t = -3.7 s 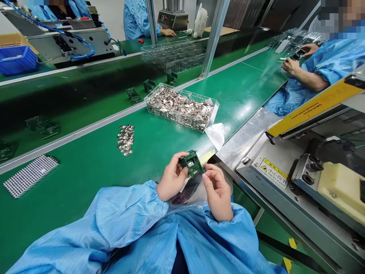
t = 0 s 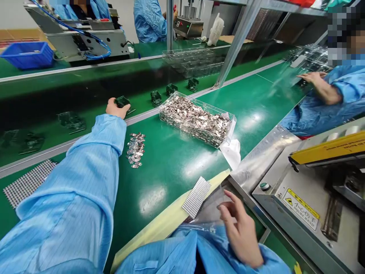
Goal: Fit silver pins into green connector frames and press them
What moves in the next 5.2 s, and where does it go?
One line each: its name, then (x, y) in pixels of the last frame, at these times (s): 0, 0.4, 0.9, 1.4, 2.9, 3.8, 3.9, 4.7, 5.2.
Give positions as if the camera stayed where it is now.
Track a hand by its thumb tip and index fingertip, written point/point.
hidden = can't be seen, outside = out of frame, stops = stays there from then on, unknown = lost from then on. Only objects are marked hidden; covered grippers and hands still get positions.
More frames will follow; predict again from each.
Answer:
green connector frame: (122, 103) (130, 104) stops
green connector frame: (71, 122) (73, 119) (76, 114) (80, 106) (119, 190) (154, 199) (163, 200) (167, 210) (170, 215)
small sheet of silver pins: (196, 197) (198, 201) (210, 188) (200, 185) stops
small silver metal clip: hidden hidden hidden hidden (153, 166) (171, 201) hidden hidden hidden
left hand: (131, 108)/(117, 99) (80, 101)/(58, 93) unknown
right hand: (224, 206)/(225, 193) (196, 196)/(208, 188) (213, 199)/(209, 191) (218, 205)/(212, 202) (155, 170)/(152, 165) (174, 202)/(175, 201) (176, 203)/(176, 204) (175, 204)/(174, 208) (173, 212)/(176, 212)

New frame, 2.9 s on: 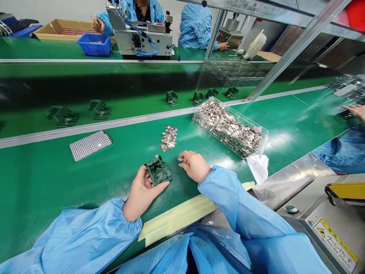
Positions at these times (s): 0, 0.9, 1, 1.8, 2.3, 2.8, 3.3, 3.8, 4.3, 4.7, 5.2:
green connector frame: (158, 171) (192, 187) (199, 190) (201, 200) (203, 205) (224, 219) (243, 187) (243, 188) (243, 187) (230, 193) (231, 194)
small silver metal clip: (180, 159) (204, 194) hidden hidden hidden hidden hidden hidden hidden hidden hidden
left hand: (168, 182)/(156, 168) (192, 195)/(185, 176) (199, 199)/(193, 180) (197, 201)/(197, 188) (199, 203)/(198, 191) (218, 215)/(218, 201) (244, 191)/(236, 176) (239, 192)/(237, 178) (238, 190)/(237, 177) (229, 197)/(224, 181) (224, 199)/(222, 184)
right hand: (181, 164)/(179, 158) (208, 194)/(206, 195) (208, 197)/(208, 198) (205, 197)/(205, 201) (205, 204)/(207, 205) (232, 219)/(229, 217) (223, 210)/(212, 214) (221, 213)/(214, 219) (210, 214)/(209, 225) (242, 213)/(239, 210) (230, 196)/(227, 197)

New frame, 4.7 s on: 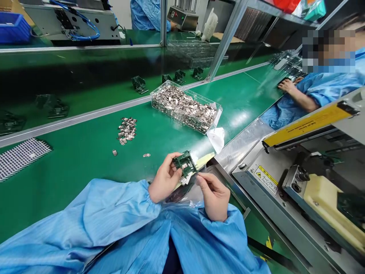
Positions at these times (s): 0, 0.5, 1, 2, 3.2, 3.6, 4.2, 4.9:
green connector frame: hidden hidden hidden (358, 215) (242, 180) (246, 165) (119, 89) (127, 86)
green connector frame: (185, 164) (187, 166) (209, 184) (284, 189) hidden hidden hidden hidden
green connector frame: (52, 106) (52, 106) (52, 106) (52, 106) (52, 106) (52, 106) (52, 106) (80, 96)
left hand: (187, 168)/(183, 156) (183, 172)/(181, 159) (203, 188)/(207, 175) (289, 196)/(300, 182) (249, 186)/(256, 176) (246, 175)/(251, 158) (122, 92)/(108, 81) (91, 100)/(86, 93)
right hand: (198, 179)/(196, 177) (187, 167)/(186, 169) (210, 199)/(223, 169) outside unknown

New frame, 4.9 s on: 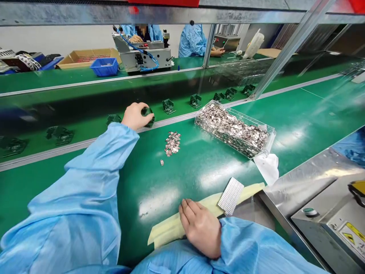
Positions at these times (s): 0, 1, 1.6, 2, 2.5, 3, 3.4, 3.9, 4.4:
green connector frame: (147, 116) (171, 191) (210, 206) (212, 211) (211, 210) (216, 220) (244, 225) (261, 201) (260, 197)
left hand: (152, 119)/(149, 112) (175, 200)/(172, 179) (212, 217)/(207, 193) (207, 213)/(208, 198) (207, 210)/(207, 198) (210, 217)/(211, 204) (234, 216)/(232, 201) (253, 202)/(245, 185) (254, 199)/(245, 183)
right hand: (183, 215)/(178, 207) (209, 227)/(201, 224) (214, 211)/(212, 214) (215, 209)/(215, 216) (214, 210)/(214, 211) (215, 218)/(218, 223) (249, 233)/(239, 230) (230, 215)/(221, 224) (222, 217)/(220, 228)

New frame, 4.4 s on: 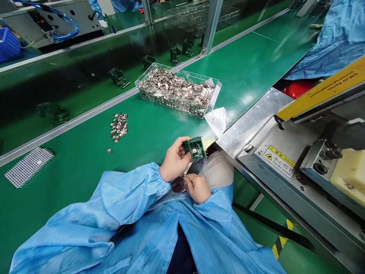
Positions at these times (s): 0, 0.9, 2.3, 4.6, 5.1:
green connector frame: hidden hidden hidden (249, 169) (155, 73)
green connector frame: (195, 148) (186, 162) (186, 161) hidden hidden
left hand: (198, 152)/(192, 141) (180, 166)/(182, 153) (182, 167)/(181, 154) (249, 179)/(258, 162) (153, 80)/(148, 59)
right hand: (182, 176)/(183, 185) (185, 163)/(185, 166) (185, 161)/(188, 165) unknown

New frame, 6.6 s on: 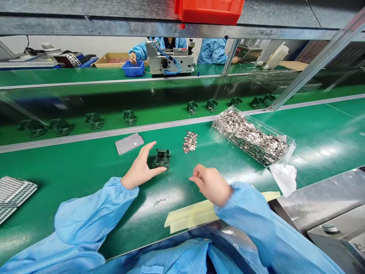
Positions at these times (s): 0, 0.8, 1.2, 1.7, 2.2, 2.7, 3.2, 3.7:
green connector frame: (162, 159) (223, 195) (222, 201) (223, 202) (224, 204) (227, 210) (259, 185) (268, 196)
left hand: (166, 166)/(157, 142) (229, 209)/(225, 186) (226, 210)/(226, 191) (223, 205)/(223, 192) (223, 206)/(221, 192) (225, 211)/(226, 199) (274, 201)/(256, 184) (280, 206)/(264, 188)
right hand: (192, 176)/(194, 179) (237, 207)/(236, 213) (227, 204)/(226, 210) (230, 204)/(226, 205) (230, 204)/(228, 207) (235, 210)/(235, 215) (270, 228)/(259, 225) (245, 216)/(235, 225)

